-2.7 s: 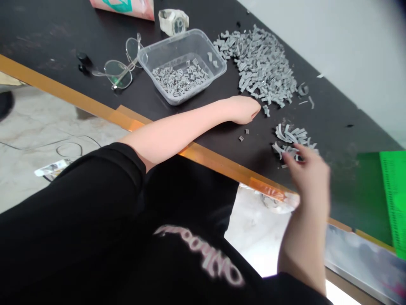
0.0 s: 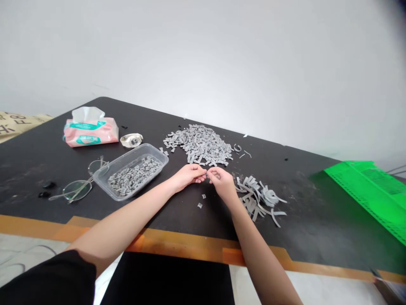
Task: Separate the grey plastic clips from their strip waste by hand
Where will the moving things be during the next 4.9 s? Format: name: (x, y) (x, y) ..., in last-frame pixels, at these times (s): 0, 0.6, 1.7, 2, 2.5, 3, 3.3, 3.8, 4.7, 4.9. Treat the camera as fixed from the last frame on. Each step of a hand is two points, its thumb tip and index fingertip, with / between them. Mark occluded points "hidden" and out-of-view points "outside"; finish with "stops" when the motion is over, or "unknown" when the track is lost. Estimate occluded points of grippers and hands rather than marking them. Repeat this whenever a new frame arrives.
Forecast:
left hand: (211, 171)/(205, 175) (209, 172)/(210, 169) (208, 170)/(208, 167) (209, 170)/(209, 167) (210, 171)/(210, 168) (208, 170)/(210, 167) (209, 171)/(210, 168) (208, 170)/(209, 167) (212, 171)/(212, 167) (212, 173)/(212, 170)

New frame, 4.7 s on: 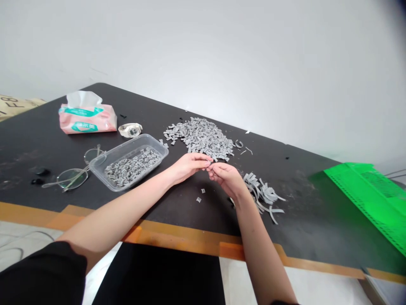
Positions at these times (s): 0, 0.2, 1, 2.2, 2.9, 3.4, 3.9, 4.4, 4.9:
left hand: (213, 165)/(213, 162) (213, 168)/(213, 164) (212, 168)/(210, 166) (215, 167)/(212, 163) (215, 169)/(213, 168) (209, 170)/(210, 171) (208, 169)/(207, 170) (213, 162)/(211, 163) (209, 159)/(207, 162)
right hand: (212, 167)/(209, 169) (210, 169)/(212, 166) (211, 164)/(216, 166) (217, 163)/(215, 164) (212, 168)/(214, 166) (208, 167)/(212, 167) (212, 164)/(214, 163) (211, 166)/(214, 165) (205, 170)/(207, 161)

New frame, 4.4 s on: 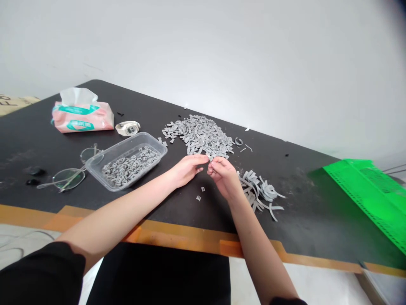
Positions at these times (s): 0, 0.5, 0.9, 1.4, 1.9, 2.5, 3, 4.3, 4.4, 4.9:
left hand: (212, 160)/(210, 162) (208, 158)/(206, 160) (208, 160)/(206, 166) (211, 163)/(209, 165) (212, 164)/(211, 165) (209, 165)/(209, 165) (212, 165)/(209, 167) (213, 170)/(206, 173) (212, 170)/(206, 173) (213, 165)/(207, 169)

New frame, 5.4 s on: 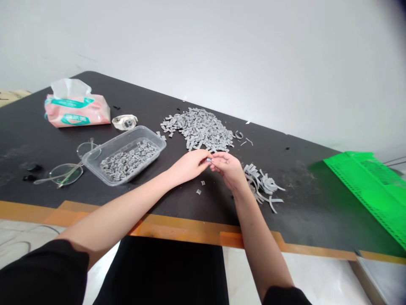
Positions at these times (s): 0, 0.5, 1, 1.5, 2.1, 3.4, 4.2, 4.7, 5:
small grey plastic clip: (203, 183) (203, 181) (203, 180) (212, 159) (213, 157) (214, 156) (215, 160) (215, 160) (212, 161)
short grey strip: hidden hidden (238, 168) (214, 164) (215, 155) (215, 156) (216, 160) (213, 160) (208, 161)
left hand: (210, 163)/(212, 163) (209, 181)/(205, 177) (203, 183)/(202, 181) (215, 164)/(211, 164) (218, 161)/(215, 163) (217, 157)/(213, 158) (218, 163)/(214, 165) (216, 163)/(217, 163) (212, 164)/(213, 166)
right hand: (211, 160)/(213, 156) (219, 154)/(219, 149) (240, 174)/(239, 174) (218, 161)/(217, 162) (214, 157)/(218, 160) (216, 159)/(215, 156) (212, 164)/(215, 163) (215, 162)/(218, 160) (211, 160)/(215, 159)

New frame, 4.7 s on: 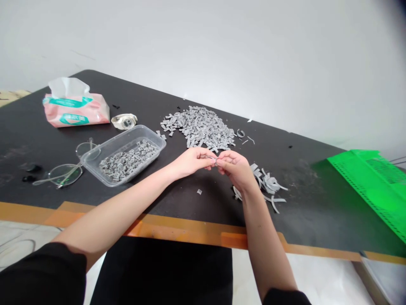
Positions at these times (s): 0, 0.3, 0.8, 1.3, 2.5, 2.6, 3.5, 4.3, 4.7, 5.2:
short grey strip: (214, 159) (209, 160) (211, 168) (209, 160) (213, 156) (214, 156) (212, 154) (213, 155) (214, 158) (216, 158)
left hand: (217, 163)/(218, 163) (213, 164)/(214, 166) (213, 173)/(212, 172) (214, 156)/(212, 158) (213, 161)/(214, 162) (212, 162)/(212, 162) (210, 159)/(207, 160) (214, 158)/(210, 162) (218, 160)/(210, 164) (216, 162)/(212, 166)
right hand: (216, 161)/(220, 160) (212, 160)/(216, 158) (211, 168)/(208, 169) (215, 159)/(217, 153) (216, 158)/(217, 158) (218, 156)/(219, 156) (214, 159)/(215, 159) (215, 158)/(213, 153) (213, 161)/(214, 161) (215, 159)/(217, 161)

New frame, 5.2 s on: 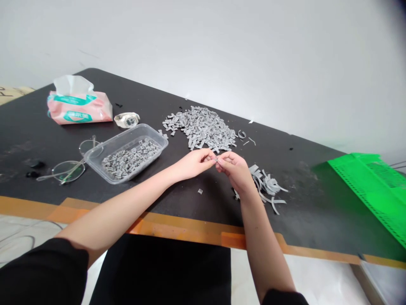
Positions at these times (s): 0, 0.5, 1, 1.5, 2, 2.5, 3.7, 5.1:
small grey plastic clip: (200, 191) (200, 191) (200, 191) (200, 191) (200, 191) (200, 191) hidden (209, 160)
short grey strip: hidden hidden hidden hidden hidden hidden (241, 169) (211, 161)
left hand: (217, 162)/(213, 166) (216, 161)/(208, 164) (212, 159)/(212, 163) (211, 157)/(211, 161) (213, 157)/(208, 159) (210, 160)/(212, 164) (203, 186)/(200, 186) (208, 161)/(210, 162)
right hand: (216, 159)/(219, 161) (214, 160)/(215, 158) (214, 158)/(214, 153) (214, 160)/(214, 160) (215, 160)/(213, 162) (214, 160)/(212, 164) (242, 169)/(243, 170) (210, 160)/(210, 160)

